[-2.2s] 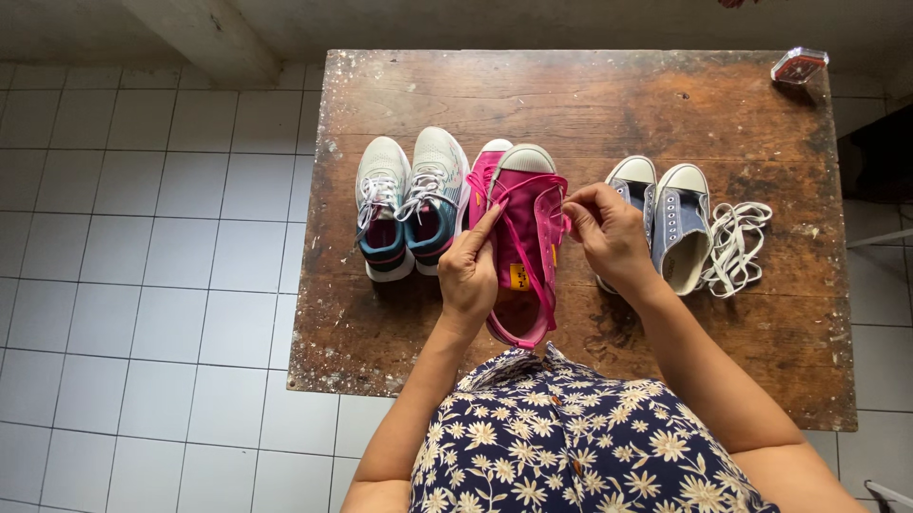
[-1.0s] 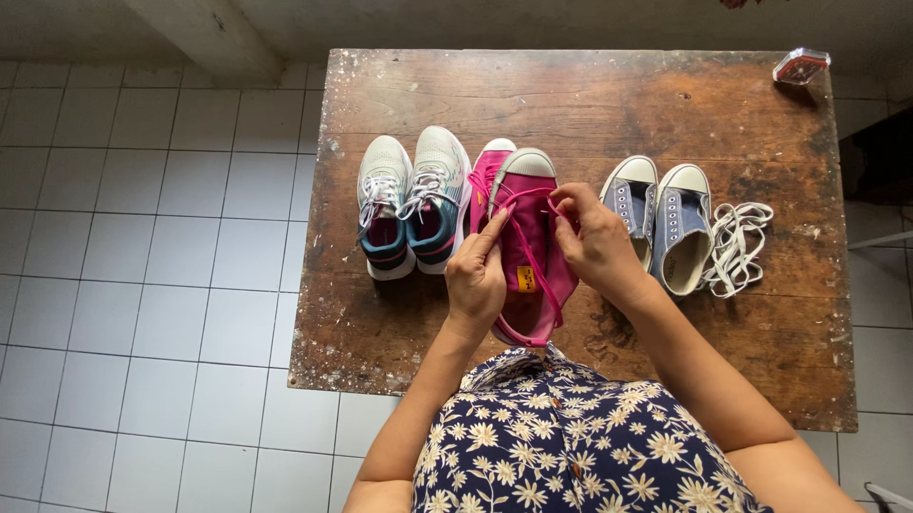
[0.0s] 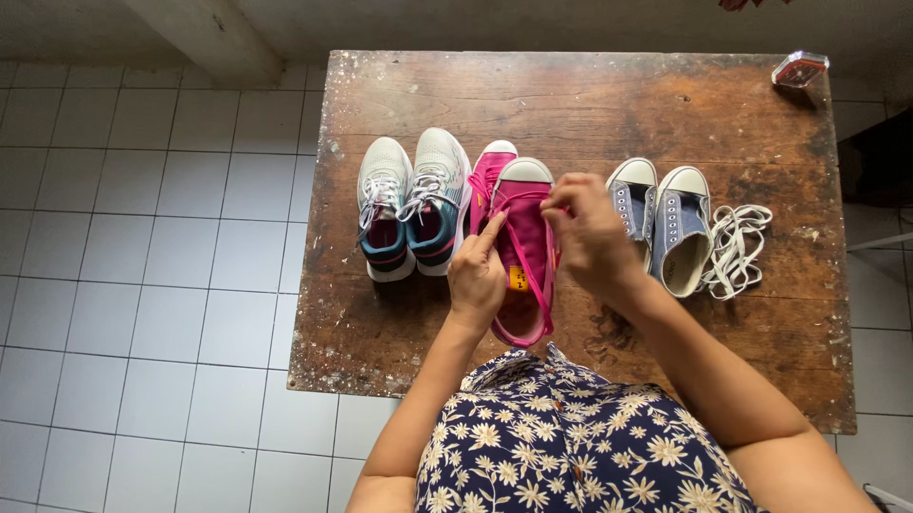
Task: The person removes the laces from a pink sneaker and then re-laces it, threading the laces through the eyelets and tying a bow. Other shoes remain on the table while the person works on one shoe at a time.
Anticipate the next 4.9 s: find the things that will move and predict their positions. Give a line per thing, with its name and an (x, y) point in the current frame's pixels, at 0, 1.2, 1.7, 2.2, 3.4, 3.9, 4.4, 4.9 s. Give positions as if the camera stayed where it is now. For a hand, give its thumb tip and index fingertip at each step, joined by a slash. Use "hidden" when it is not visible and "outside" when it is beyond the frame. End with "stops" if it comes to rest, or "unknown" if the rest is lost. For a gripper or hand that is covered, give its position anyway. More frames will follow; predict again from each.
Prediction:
pink sneaker with white toe cap: (522, 249) (513, 253) (522, 250) (524, 245) (537, 259) (534, 260) (535, 254) (539, 262)
pink shoelace: (531, 217) (679, 219) (535, 226) (565, 241) (524, 217) (520, 218) (528, 215) (553, 224)
left hand: (490, 246)/(502, 212) (481, 251)/(494, 219) (495, 251)/(508, 216) (495, 246)/(508, 215) (504, 237)/(508, 222) (509, 239)/(511, 218) (510, 246)/(520, 230) (508, 251)/(518, 237)
right hand: (549, 211)/(547, 207) (676, 242)/(682, 258) (535, 239)/(555, 227) (581, 262)/(596, 268) (524, 225)/(537, 208) (526, 222)/(534, 205) (528, 216)/(536, 199) (669, 124)/(647, 131)

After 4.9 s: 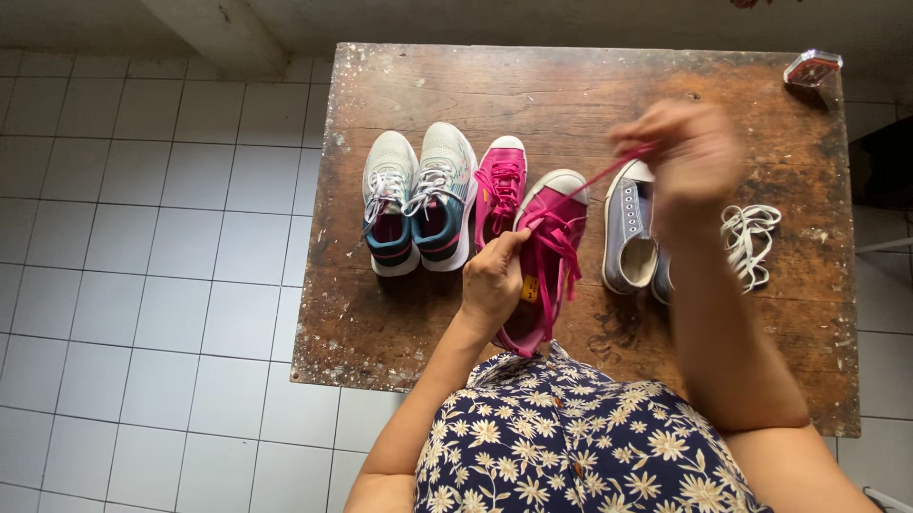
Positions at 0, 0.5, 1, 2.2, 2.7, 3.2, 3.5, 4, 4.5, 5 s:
pink sneaker with white toe cap: (544, 259) (542, 254) (528, 263) (536, 247) (534, 247) (535, 246) (535, 251) (534, 251) (532, 249) (544, 241)
pink shoelace: (559, 221) (556, 223) (680, 140) (544, 211) (538, 210) (534, 212) (529, 213) (527, 216) (543, 212) (547, 207)
left hand: (513, 248)/(523, 233) (517, 240)/(528, 227) (504, 250)/(513, 238) (506, 237)/(508, 222) (510, 235)/(512, 221) (507, 236)/(509, 221) (509, 237)/(511, 221) (506, 236)/(508, 220) (502, 234)/(504, 219) (501, 231)/(504, 211)
right hand: (679, 121)/(656, 128) (555, 229)/(542, 199) (908, 38)/(867, 61) (575, 229)/(571, 210) (553, 231)/(552, 210) (545, 219)/(554, 210) (531, 226)/(536, 216) (539, 217)/(541, 209) (563, 212)/(568, 204) (576, 223)/(578, 213)

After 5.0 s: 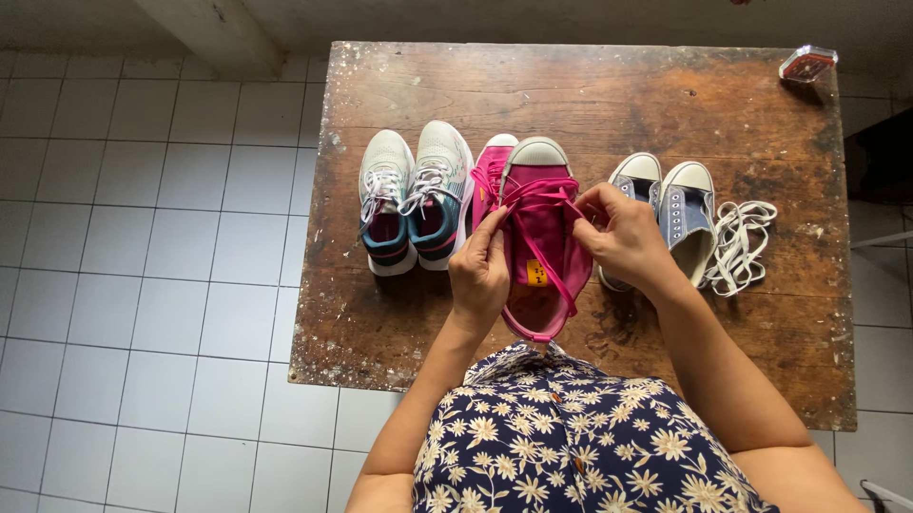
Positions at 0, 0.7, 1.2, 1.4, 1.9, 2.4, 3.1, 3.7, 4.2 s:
pink sneaker with white toe cap: (541, 239) (536, 242) (538, 243) (537, 243) (537, 243) (534, 242) (525, 246) (542, 253) (515, 254)
pink shoelace: (544, 205) (544, 207) (544, 207) (544, 207) (539, 205) (536, 208) (546, 213) (550, 207) (527, 238)
left hand: (498, 230)/(500, 209) (494, 234)/(495, 212) (495, 235)/(497, 213) (496, 235)/(498, 212) (504, 236)/(507, 214) (499, 234)/(504, 212) (499, 232)/(502, 210) (517, 241)/(516, 217) (514, 252)/(497, 222)
right hand: (573, 221)/(575, 211) (581, 231)/(581, 222) (571, 227)/(570, 218) (568, 224)/(566, 217) (545, 242)/(556, 212) (553, 232)/(552, 218) (578, 222)/(584, 211) (554, 231)/(565, 239) (543, 319)/(544, 319)

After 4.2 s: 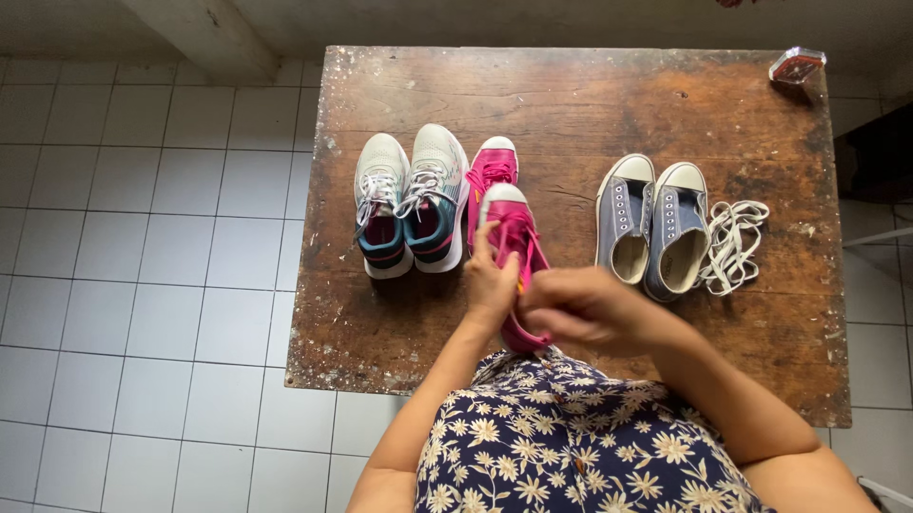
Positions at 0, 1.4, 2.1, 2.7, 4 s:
pink sneaker with white toe cap: (514, 256) (520, 246) (540, 234) (542, 222) (541, 236)
pink shoelace: (525, 239) (530, 220) (543, 202) (549, 204) (537, 204)
left hand: (513, 254)/(495, 225) (513, 242)/(504, 213) (539, 269)/(509, 207) (512, 256)/(500, 212) (517, 262)/(511, 220)
right hand: (542, 320)/(543, 320) (543, 257)/(564, 244) (568, 227)/(568, 238) (568, 242)/(576, 246) (542, 217)/(548, 213)

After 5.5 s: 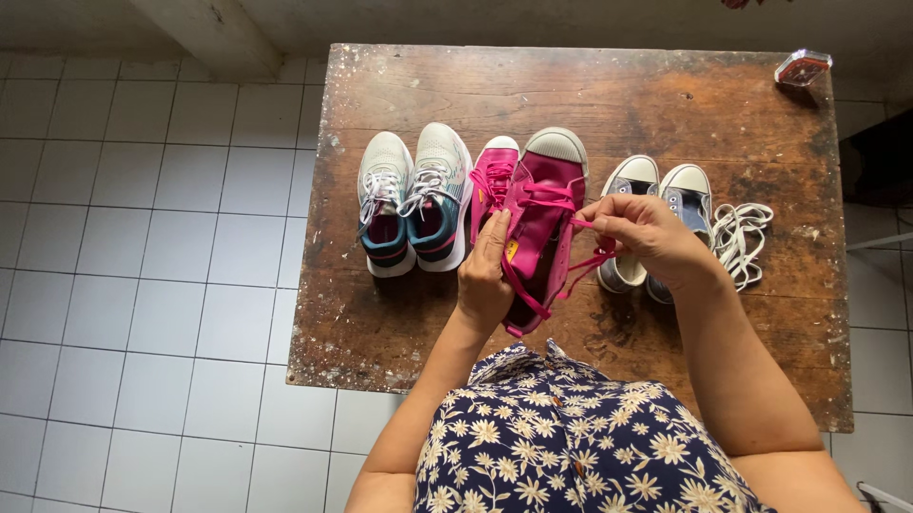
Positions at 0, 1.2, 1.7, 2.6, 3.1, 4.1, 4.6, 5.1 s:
pink shoelace: (565, 217) (551, 206) (553, 209) (551, 209) (547, 201) (548, 214) (543, 218) (584, 208)
left hand: (511, 251)/(502, 211) (505, 258)/(513, 219) (512, 259)/(516, 220) (512, 252)/(509, 219) (513, 258)/(514, 226) (522, 263)/(535, 233) (528, 266)/(538, 239) (507, 264)/(519, 232)
right hand: (594, 219)/(592, 226) (570, 220)/(577, 208) (562, 206)/(555, 205) (565, 211)/(570, 198) (554, 227)/(552, 208) (551, 227)/(546, 221) (538, 228)/(540, 219) (787, 88)/(773, 108)

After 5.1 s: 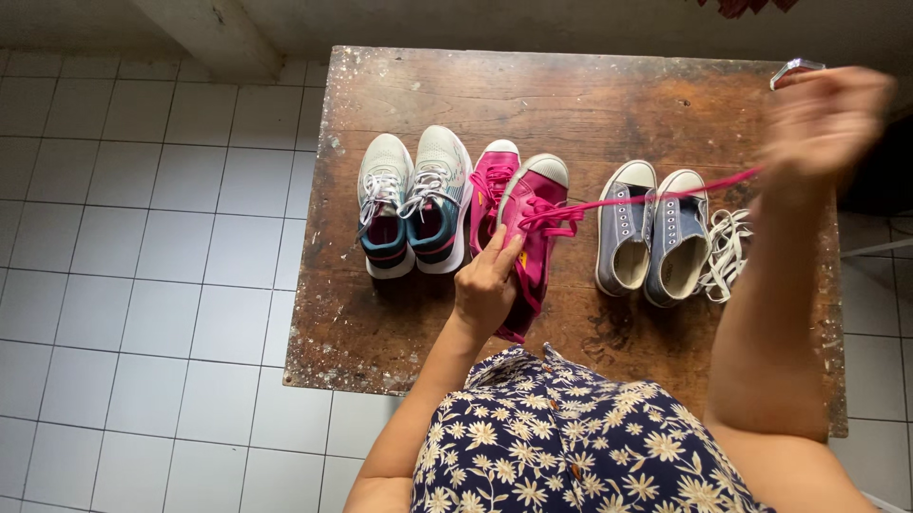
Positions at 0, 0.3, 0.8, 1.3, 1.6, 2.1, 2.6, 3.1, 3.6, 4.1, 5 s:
pink shoelace: (585, 209) (541, 212) (626, 155) (541, 211) (544, 209) (542, 211) (542, 208) (541, 209) (539, 208) (541, 208) (544, 239)
left hand: (507, 265)/(519, 233) (519, 259)/(530, 234) (509, 263)/(521, 235) (506, 250)/(498, 229) (506, 249)/(498, 228) (502, 248)/(494, 229) (506, 249)/(498, 227) (512, 251)/(503, 228) (515, 256)/(512, 232) (513, 255)/(511, 231) (497, 253)/(499, 230)
right hand: (786, 93)/(772, 112) (540, 232)/(545, 219) (781, 72)/(776, 87) (576, 235)/(557, 204) (574, 236)/(571, 209) (565, 229)/(562, 221) (568, 226)/(563, 217) (556, 233)/(557, 225) (544, 244)/(558, 221) (555, 241)/(551, 221) (611, 202)/(609, 198)

